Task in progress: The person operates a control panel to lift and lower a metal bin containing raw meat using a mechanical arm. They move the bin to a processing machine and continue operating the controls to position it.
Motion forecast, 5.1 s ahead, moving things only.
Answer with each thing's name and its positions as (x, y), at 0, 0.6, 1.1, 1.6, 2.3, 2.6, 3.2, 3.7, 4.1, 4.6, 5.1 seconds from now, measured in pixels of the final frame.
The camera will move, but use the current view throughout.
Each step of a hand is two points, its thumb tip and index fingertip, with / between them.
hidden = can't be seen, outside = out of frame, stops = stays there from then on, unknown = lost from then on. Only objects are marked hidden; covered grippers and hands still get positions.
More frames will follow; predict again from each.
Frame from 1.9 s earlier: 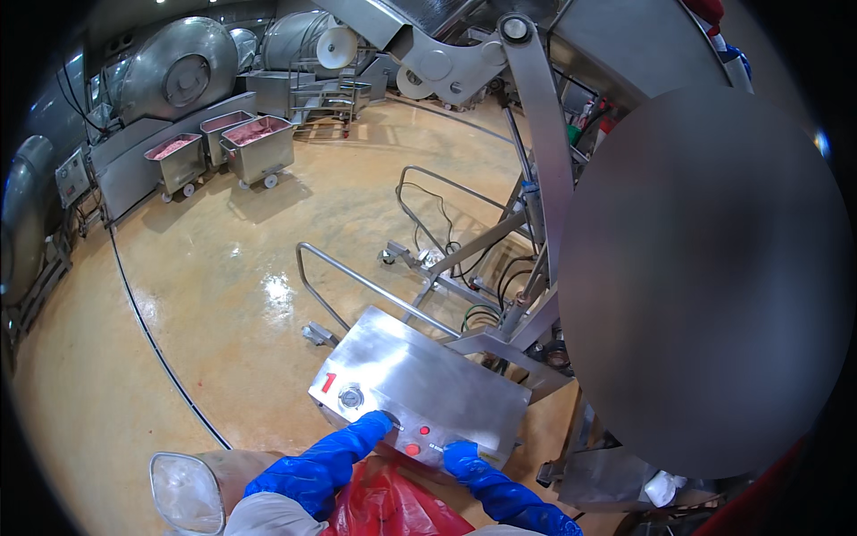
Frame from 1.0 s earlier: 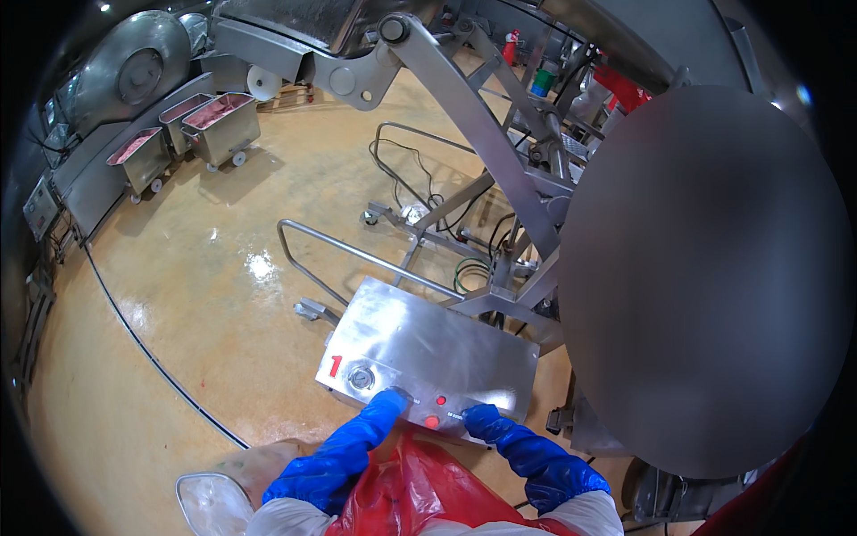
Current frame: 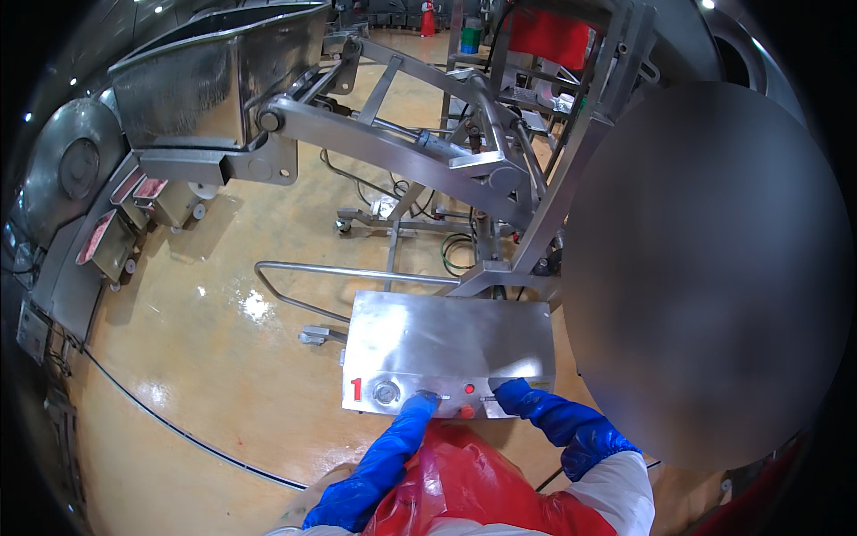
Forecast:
left hand: (437, 395)/(431, 398) (428, 394)/(426, 398) (430, 394)/(426, 399) (429, 394)/(426, 399) (441, 403)/(434, 397) (423, 422)/(417, 418) (416, 513)/(409, 515) (387, 490)/(384, 491) (358, 496)/(357, 496) (352, 503)/(356, 507) (254, 453)/(262, 462)
right hand: (500, 399)/(502, 399) (503, 405)/(503, 402) (499, 404)/(499, 402) (499, 402)/(500, 400) (502, 403)/(502, 401) (501, 401)/(505, 395) (442, 444)/(444, 435) (402, 456)/(403, 445) (392, 430)/(401, 421) (325, 432)/(331, 423) (260, 374)/(268, 371)

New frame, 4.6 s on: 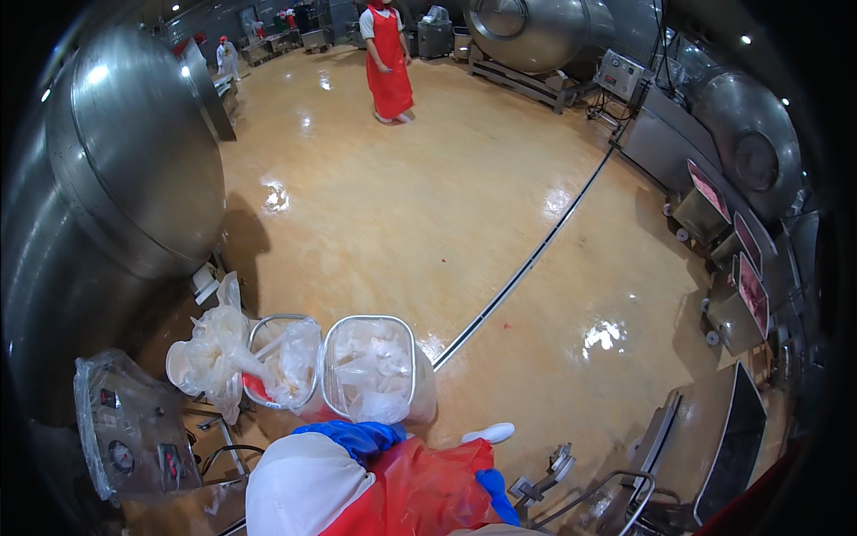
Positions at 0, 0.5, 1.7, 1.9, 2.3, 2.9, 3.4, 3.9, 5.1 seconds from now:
empty steel wheeled bin: (716, 449) (716, 449) (716, 449) (716, 449) (716, 449) (716, 449) (716, 449) (716, 449) (746, 370)
left hand: (404, 445)/(398, 440) (497, 400)/(485, 397) (614, 315)/(608, 314) (618, 322)/(611, 319) (650, 300)/(644, 298) (716, 247)/(721, 243) (719, 268)/(721, 267) (776, 304)/(779, 305) (724, 317)/(723, 315)
right hand: (479, 470)/(483, 476) (559, 429)/(558, 434) (656, 383)/(650, 389) (658, 378)/(652, 384) (694, 369)/(688, 375) (687, 424)/(681, 444) (685, 436)/(677, 442) (689, 423)/(684, 428) (724, 307)/(721, 312)

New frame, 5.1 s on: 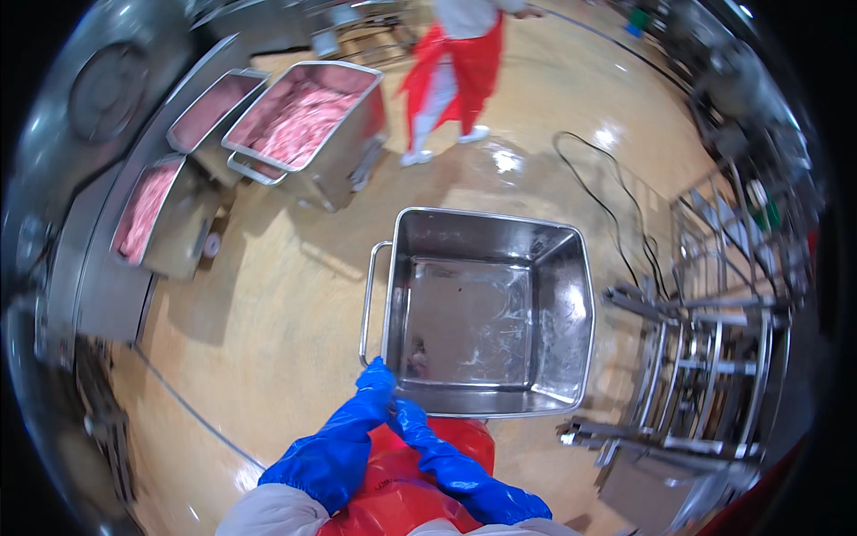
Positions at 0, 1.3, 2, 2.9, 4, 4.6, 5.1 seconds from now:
empty steel wheeled bin: (485, 315) (352, 330) (251, 383) (180, 406) hidden hidden hidden
steel wheeled bin full of sliced meat: (163, 216) (163, 216) (163, 216) (163, 216) (230, 108) (232, 114) (239, 114)
left hand: (386, 372)/(378, 362) (510, 365)/(479, 355) (364, 383)/(355, 383) (245, 416)/(247, 415) (186, 151)/(191, 140) (188, 139)/(189, 139) (189, 154)/(189, 155)
right hand: (384, 409)/(389, 401) (473, 312)/(478, 301) (463, 308)/(471, 304) (325, 290)/(337, 290) (189, 165)/(201, 158) (194, 150)/(194, 151) (202, 159)/(202, 160)

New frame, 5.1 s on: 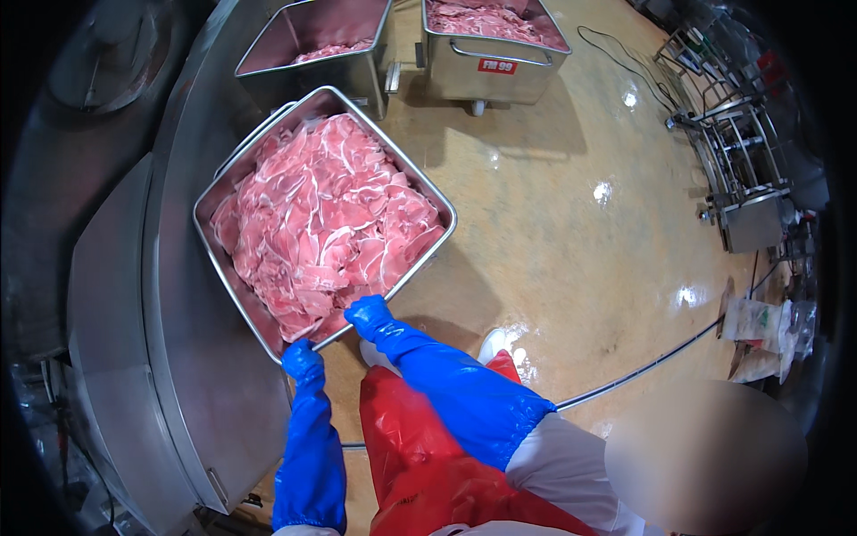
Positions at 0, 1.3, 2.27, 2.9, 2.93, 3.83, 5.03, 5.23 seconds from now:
steel wheeled bin full of sliced meat: (324, 221) (383, 132) (399, 205) (400, 201) (399, 201) (409, 197) (418, 195) (419, 191)
left hand: (312, 346)/(313, 346) (277, 125)/(270, 122) (299, 206)/(302, 207) (307, 212)/(305, 210) (310, 215)/(308, 212) (315, 209)/(309, 207) (345, 251)/(341, 259) (345, 250)/(341, 258)
right hand: (351, 318)/(351, 319) (344, 318)/(349, 338) (400, 322)/(411, 334) (404, 323)/(418, 335) (404, 323)/(417, 335) (403, 319)/(416, 329) (387, 311)/(395, 318) (389, 311)/(396, 318)

